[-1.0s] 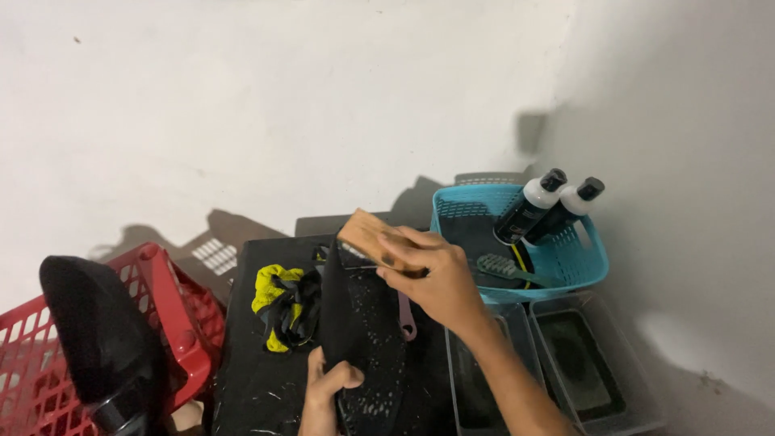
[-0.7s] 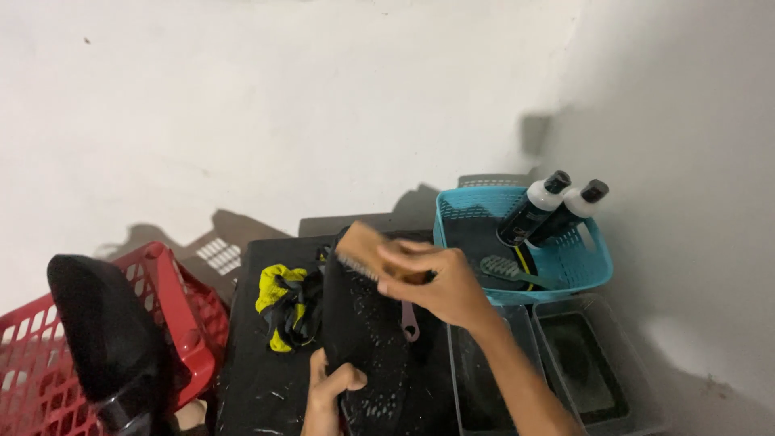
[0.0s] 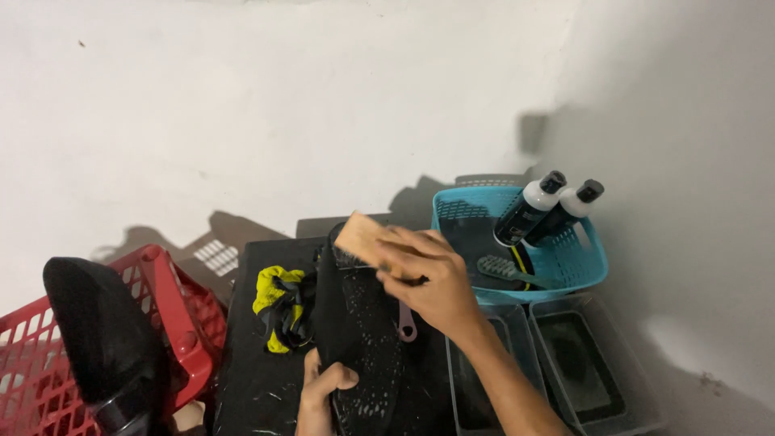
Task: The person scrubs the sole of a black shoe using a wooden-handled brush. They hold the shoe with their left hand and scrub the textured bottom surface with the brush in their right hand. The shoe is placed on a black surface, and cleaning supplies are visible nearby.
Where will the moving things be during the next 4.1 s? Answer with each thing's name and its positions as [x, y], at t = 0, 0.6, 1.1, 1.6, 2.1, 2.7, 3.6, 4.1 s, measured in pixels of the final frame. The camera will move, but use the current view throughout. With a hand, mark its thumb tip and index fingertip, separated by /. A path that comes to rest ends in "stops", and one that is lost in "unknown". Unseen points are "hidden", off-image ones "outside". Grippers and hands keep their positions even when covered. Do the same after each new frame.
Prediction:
black pointed shoe: [357, 335] [353, 340] [356, 335] [353, 331] [353, 331] [374, 330] [371, 327] [376, 321]
wooden scrub brush: [373, 246] [374, 249] [384, 240] [471, 254] [544, 340] [583, 353] stops
left hand: [348, 396]/[356, 373] [350, 388]/[351, 383] [350, 375]/[351, 376] [352, 366]/[340, 357] [355, 366]/[345, 346] [371, 361]/[347, 308] [356, 363]/[339, 319] [359, 367]/[345, 315]
right hand: [381, 272]/[375, 244] [377, 279]/[377, 242] [382, 270]/[388, 234] [466, 266]/[464, 223] [534, 347]/[553, 312] [569, 366]/[586, 358] [566, 363]/[596, 345] [560, 354]/[596, 339]

